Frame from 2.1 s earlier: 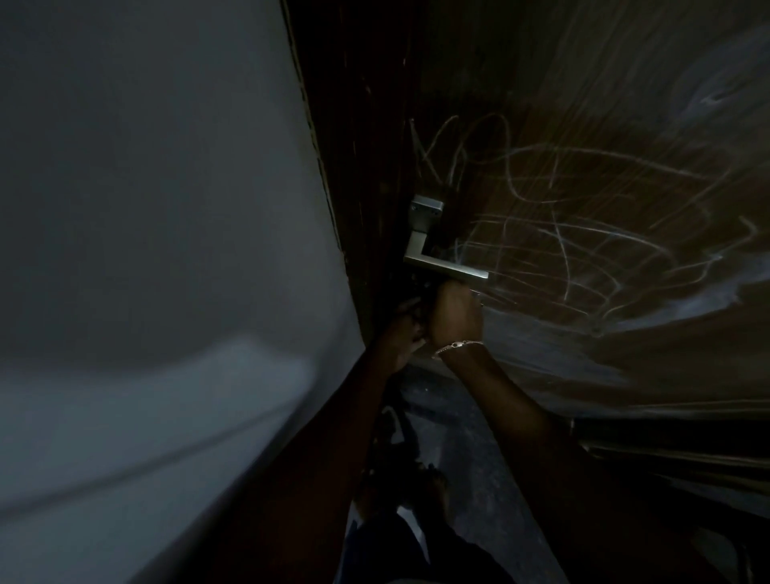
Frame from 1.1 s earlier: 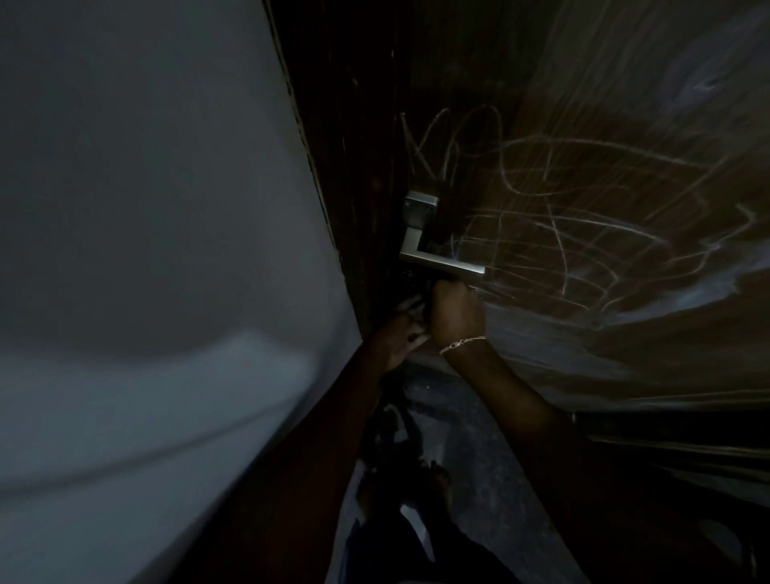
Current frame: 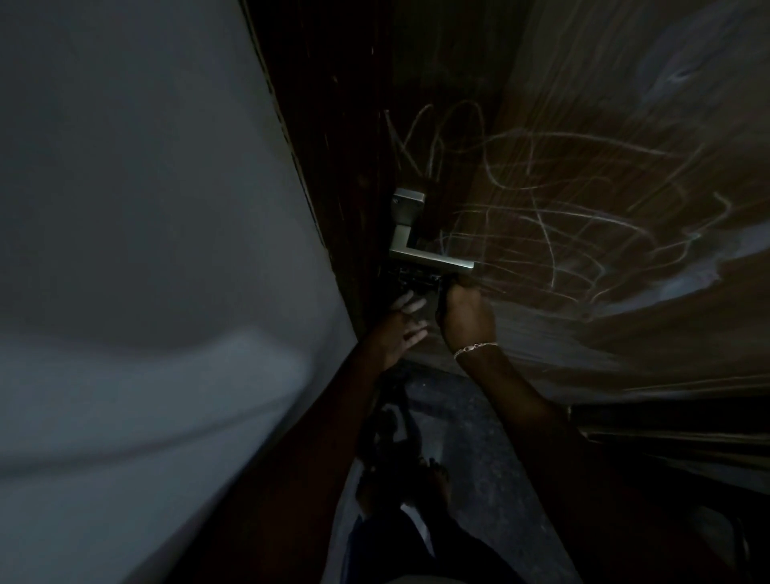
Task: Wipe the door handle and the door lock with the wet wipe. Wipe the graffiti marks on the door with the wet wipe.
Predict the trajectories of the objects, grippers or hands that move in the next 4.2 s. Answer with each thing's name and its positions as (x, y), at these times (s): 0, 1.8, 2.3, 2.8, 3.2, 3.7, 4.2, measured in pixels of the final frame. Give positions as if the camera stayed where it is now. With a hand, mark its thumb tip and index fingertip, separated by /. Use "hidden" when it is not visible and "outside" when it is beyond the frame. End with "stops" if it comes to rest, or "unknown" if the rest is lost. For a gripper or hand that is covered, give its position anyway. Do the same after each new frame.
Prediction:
light blue wet wipe: hidden hidden hidden (423, 318) (481, 178) (472, 113) (396, 116)
left hand: (415, 318)/(414, 296) (416, 322)/(419, 312) unknown
right hand: (449, 299)/(445, 296) (416, 299)/(415, 300) unknown

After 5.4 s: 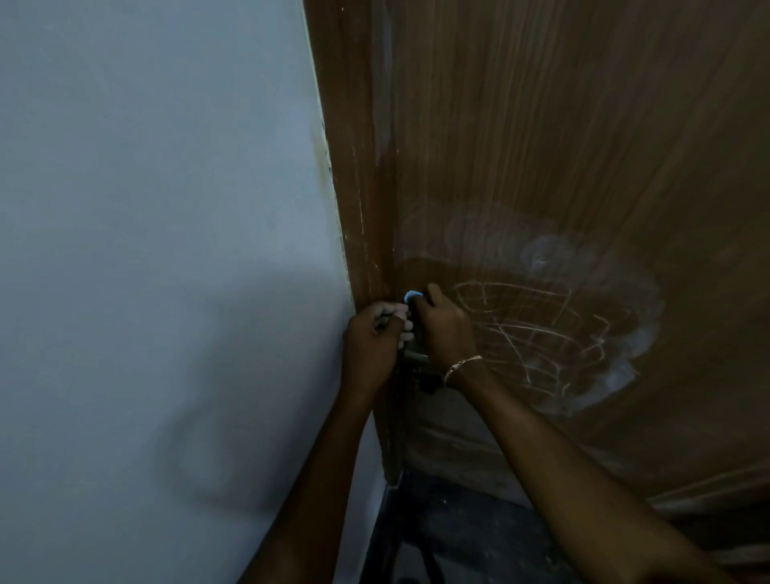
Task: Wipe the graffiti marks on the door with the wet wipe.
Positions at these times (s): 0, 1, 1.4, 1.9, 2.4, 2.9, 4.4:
light blue wet wipe: (414, 297) (452, 282) (470, 297) (519, 299) (533, 290) (549, 318) (596, 342)
left hand: (398, 312)/(407, 306) (414, 312)/(423, 313) (418, 314)/(426, 314) (427, 316)/(433, 317) (431, 317)/(439, 316) (457, 318)/(463, 319) (501, 327)/(502, 322)
right hand: (417, 315)/(415, 299) (458, 296)/(457, 283) (477, 308)/(476, 296) (524, 306)/(523, 297) (537, 299)/(538, 292) (558, 320)/(557, 317) (608, 344)/(604, 341)

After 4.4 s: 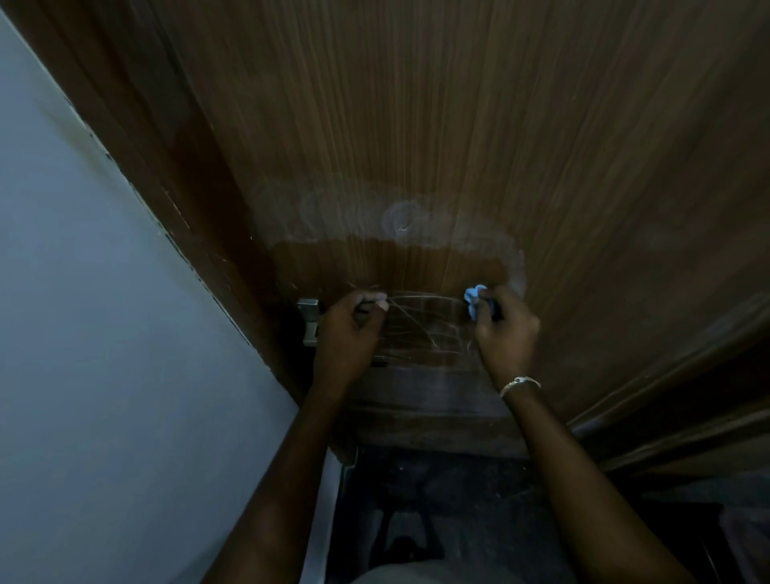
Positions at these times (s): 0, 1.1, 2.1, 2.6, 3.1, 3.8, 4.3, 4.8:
light blue wet wipe: (476, 300) (464, 314) (442, 303) (430, 317) (417, 296) (398, 294) (376, 300) (382, 303)
left hand: (380, 301)/(383, 296) (356, 299)/(363, 311) (348, 307)/(356, 320) (347, 310)/(355, 321) (327, 307)/(336, 321) (315, 307)/(324, 318) (311, 307)/(320, 311) (303, 305)/(312, 310)
right hand: (487, 300)/(482, 297) (471, 317)/(468, 313) (448, 306)/(446, 304) (437, 313)/(433, 310) (419, 293)/(413, 292) (406, 298)/(409, 293) (374, 308)/(378, 300) (384, 315)/(378, 299)

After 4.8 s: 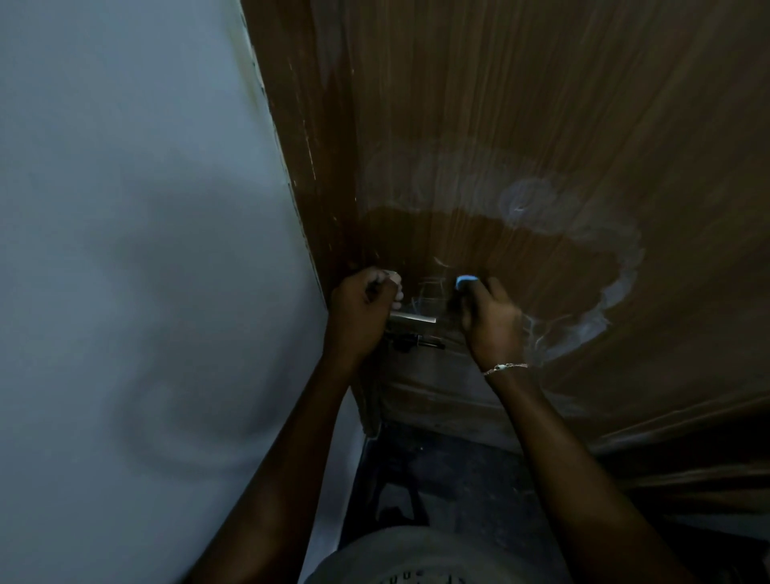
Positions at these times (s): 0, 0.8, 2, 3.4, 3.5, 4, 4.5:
light blue wet wipe: (466, 284) (433, 253) (386, 268) (422, 283) (426, 301) (449, 289) (452, 294)
left hand: (394, 275)/(399, 281) (375, 278)/(381, 285) (363, 286)/(370, 297) (371, 284)/(379, 295) (374, 283)/(381, 295) (377, 289)/(382, 300) (388, 284)/(394, 293)
right hand: (466, 298)/(462, 280) (433, 270)/(434, 252) (398, 293)/(395, 276) (429, 295)/(426, 285) (432, 305)/(433, 306) (456, 302)/(454, 293) (458, 307)/(455, 298)

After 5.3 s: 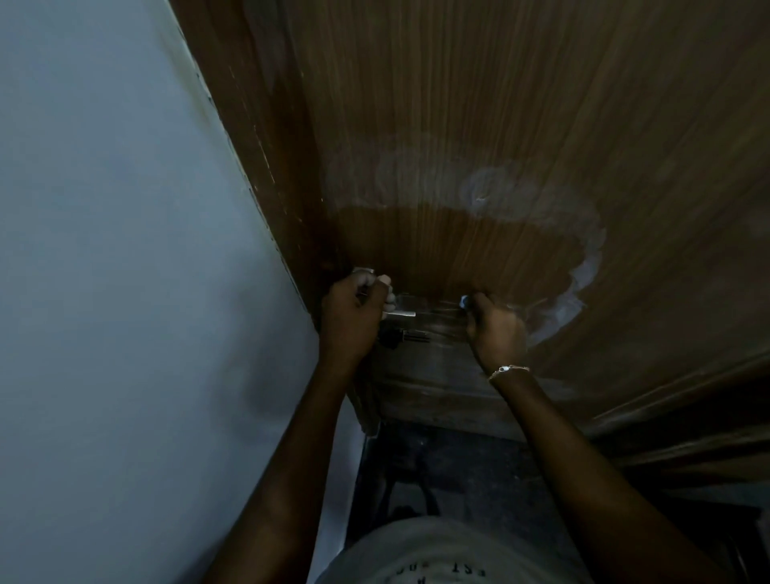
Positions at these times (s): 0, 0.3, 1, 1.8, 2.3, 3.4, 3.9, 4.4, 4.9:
light blue wet wipe: (466, 302) (468, 301) (502, 306) (512, 318) (520, 311) (480, 302) (444, 309) (437, 308) (409, 298)
left hand: (381, 278)/(387, 283) (389, 275)/(397, 283) (402, 281)/(407, 291) (417, 287)/(421, 297) (400, 289)/(404, 299) (385, 293)/(389, 306) (375, 297)/(381, 308) (359, 296)/(366, 307) (352, 302)/(360, 312)
right hand: (470, 308)/(469, 302) (476, 310)/(474, 301) (510, 313)/(508, 308) (519, 321)/(521, 321) (529, 314)/(526, 312) (487, 307)/(483, 300) (449, 316)/(448, 310) (441, 315)/(436, 308) (419, 305)/(415, 297)

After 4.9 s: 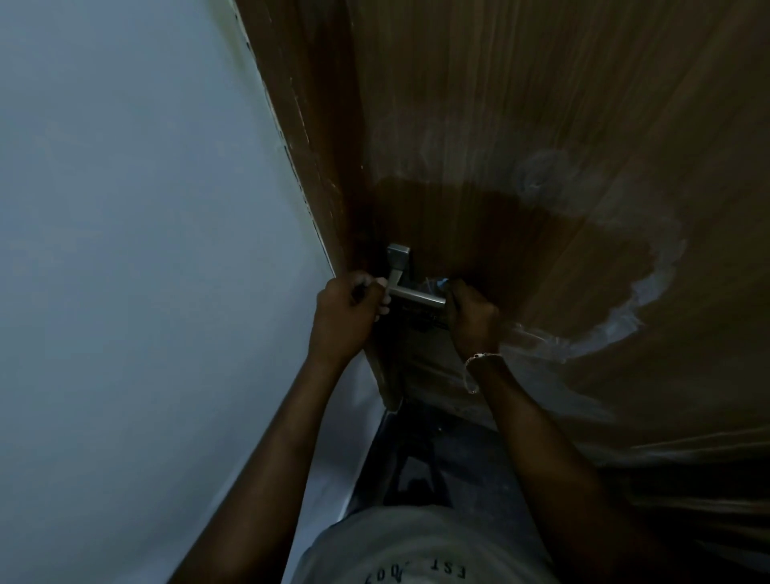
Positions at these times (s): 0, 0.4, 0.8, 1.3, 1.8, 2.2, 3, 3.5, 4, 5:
light blue wet wipe: (443, 284) (437, 289) (434, 286) (440, 282) (426, 287) (418, 286) (446, 305) (464, 316) (489, 316) (525, 345)
left hand: (377, 279)/(384, 290) (381, 277)/(388, 291) (382, 278)/(388, 291) (373, 278)/(380, 290) (377, 283)/(383, 295) (372, 283)/(380, 293) (369, 290)/(375, 301) (371, 290)/(377, 302) (378, 292)/(384, 304) (420, 289)/(422, 303)
right hand: (451, 294)/(449, 284) (443, 309)/(438, 288) (442, 305)/(435, 285) (448, 294)/(445, 281) (442, 310)/(431, 289) (423, 307)/(422, 287) (432, 313)/(432, 306) (456, 324)/(466, 320) (488, 320)/(496, 319) (525, 344)/(530, 344)

